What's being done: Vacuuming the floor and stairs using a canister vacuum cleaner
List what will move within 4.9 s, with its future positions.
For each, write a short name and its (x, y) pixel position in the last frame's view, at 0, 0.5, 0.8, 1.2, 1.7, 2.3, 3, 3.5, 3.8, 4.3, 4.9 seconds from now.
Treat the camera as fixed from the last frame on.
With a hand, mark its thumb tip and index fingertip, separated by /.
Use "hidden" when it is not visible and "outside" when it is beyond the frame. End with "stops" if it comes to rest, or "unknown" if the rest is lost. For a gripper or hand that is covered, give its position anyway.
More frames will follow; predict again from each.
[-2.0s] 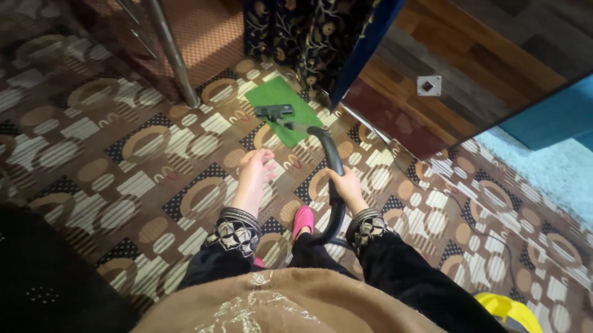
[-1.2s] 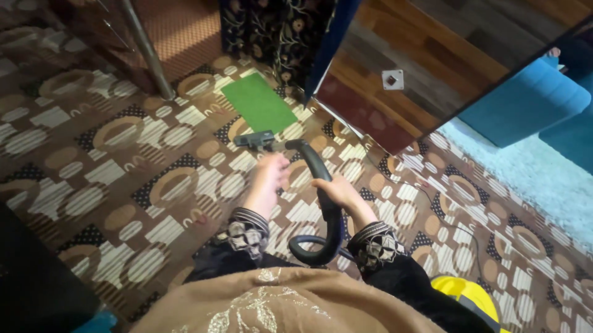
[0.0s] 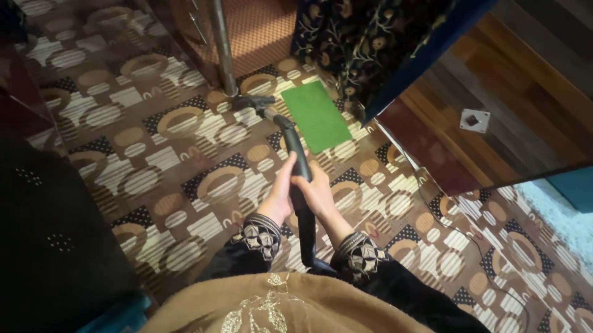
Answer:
black vacuum wand with hose and floor nozzle: (294, 144) (269, 140) (280, 150) (302, 186) (340, 252) (327, 255) (313, 203) (328, 206) (366, 232) (403, 257) (430, 263)
left hand: (304, 153)/(313, 161) (275, 135)/(290, 146) (293, 147)/(307, 161) (325, 191)/(334, 202) (354, 270)/(363, 280) (334, 283)/(340, 293) (321, 221)/(326, 230) (331, 210)/(332, 221) (375, 240)/(372, 252) (419, 275)/(411, 284) (444, 272)/(437, 287)
right hand: (291, 177)/(299, 170) (266, 155)/(271, 159) (281, 168)/(280, 170) (307, 205)/(302, 206) (347, 275)/(336, 277) (338, 292)/(329, 287) (323, 237)/(317, 228) (335, 223)/(329, 223) (376, 252)/(366, 254) (407, 281)/(396, 277) (439, 279)/(425, 274)

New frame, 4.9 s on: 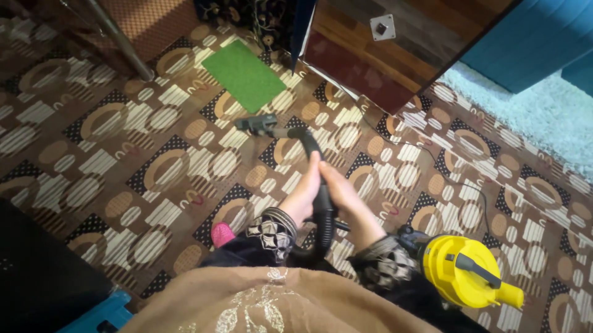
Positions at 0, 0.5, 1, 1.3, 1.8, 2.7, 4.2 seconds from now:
black vacuum wand with hose and floor nozzle: (312, 150) (342, 153) (337, 162) (357, 166) (341, 159) (293, 133) (157, 106)
left hand: (320, 151)/(332, 172) (351, 157)/(356, 178) (345, 163)/(354, 184) (369, 169)/(376, 193) (349, 156)/(355, 181) (300, 139)/(311, 159) (167, 113)/(194, 125)
right hand: (317, 159)/(313, 163) (345, 173)/(340, 173) (327, 172)/(326, 171) (360, 183)/(356, 180) (338, 177)/(337, 171) (299, 157)/(301, 150) (173, 125)/(171, 104)

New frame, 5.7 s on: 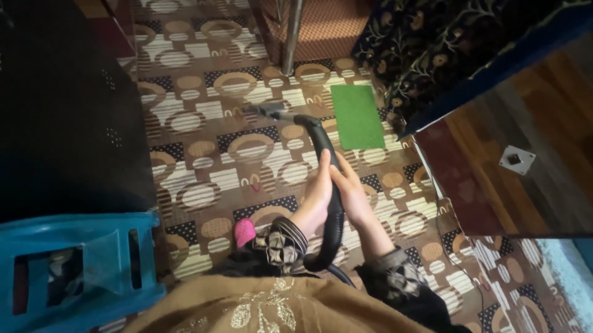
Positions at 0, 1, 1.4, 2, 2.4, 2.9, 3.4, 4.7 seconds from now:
black vacuum wand with hose and floor nozzle: (321, 142) (281, 123) (323, 182) (290, 188) (253, 152) (225, 107) (242, 131) (236, 200)
left hand: (328, 148)/(337, 171) (286, 128)/(297, 147) (322, 189)/(336, 200) (293, 203)/(308, 212) (262, 162)/(266, 172) (227, 115)/(237, 134) (242, 140)/(249, 160) (252, 217)/(249, 230)
right hand: (328, 164)/(327, 148) (287, 139)/(288, 120) (330, 196)/(329, 180) (296, 210)/(296, 210) (261, 180)/(261, 180) (230, 134)/(231, 136) (244, 151)/(246, 154) (250, 232)/(252, 217)

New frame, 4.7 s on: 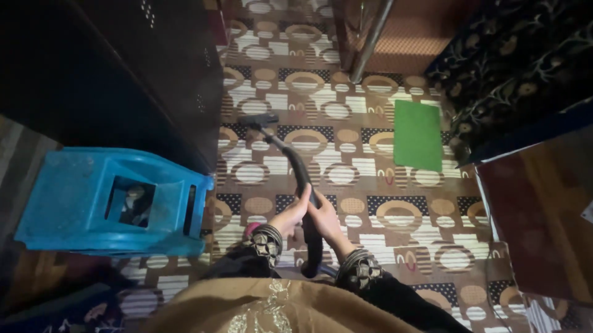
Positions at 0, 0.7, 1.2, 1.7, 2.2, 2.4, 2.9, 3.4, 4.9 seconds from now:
black vacuum wand with hose and floor nozzle: (298, 167) (273, 101) (275, 60) (287, 8) outside outside outside outside outside
left hand: (311, 182)/(302, 199) (235, 106)/(235, 112) (233, 40)/(234, 48) outside outside outside outside outside outside
right hand: (304, 198)/(308, 188) (268, 112)/(272, 119) (271, 71)/(270, 84) (285, 20)/(284, 35) outside outside outside (296, 1)/(301, 3) outside

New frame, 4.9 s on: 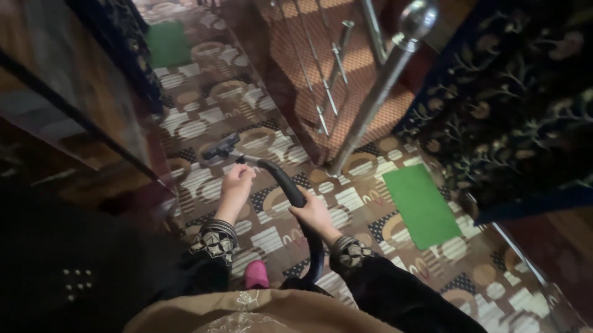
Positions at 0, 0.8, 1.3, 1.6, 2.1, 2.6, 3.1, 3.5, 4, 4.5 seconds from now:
black vacuum wand with hose and floor nozzle: (285, 182) (381, 247) (301, 175) (271, 151) (330, 182) (426, 257) (345, 194) (301, 136) (351, 179) (480, 313)
left hand: (251, 171)/(252, 170) (330, 229)/(332, 229) (268, 182)/(271, 184) (238, 167)/(241, 170) (287, 190)/(291, 191) (358, 231)/(358, 231) (301, 195)/(303, 196) (259, 145)/(262, 149) (302, 183)/(305, 186) (413, 294)/(412, 293)
right hand: (288, 208)/(296, 190) (397, 283)/(398, 262) (305, 201)/(312, 188) (274, 175)/(283, 163) (336, 206)/(343, 193) (442, 298)/(443, 277) (351, 221)/(358, 205) (299, 157)/(310, 148) (346, 204)/(357, 189) outside

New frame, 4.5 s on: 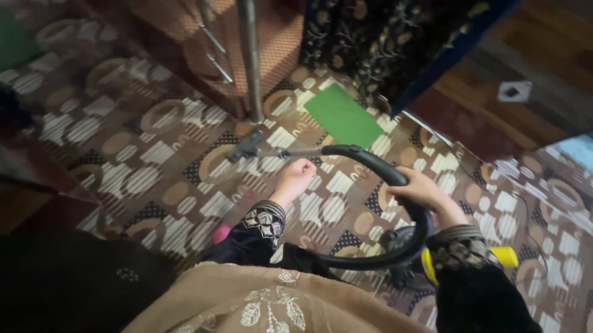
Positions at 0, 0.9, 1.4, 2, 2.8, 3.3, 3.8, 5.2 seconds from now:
black vacuum wand with hose and floor nozzle: (372, 163) (405, 148) (364, 123) (384, 100) (402, 132) (419, 172) (413, 164) (365, 143)
left hand: (315, 169)/(317, 171) (330, 142)/(330, 147) (309, 110)/(311, 115) (326, 82)/(326, 87) (344, 92)/(344, 98) (352, 106)/(352, 111) (342, 116)/(343, 122) (297, 107)/(300, 112)
right hand: (386, 192)/(389, 177) (393, 174)/(411, 167) (344, 139)/(362, 142) (368, 101)/(375, 108) (384, 143)/(391, 149) (393, 176)/(399, 186) (384, 175)/(395, 182) (343, 155)/(350, 161)

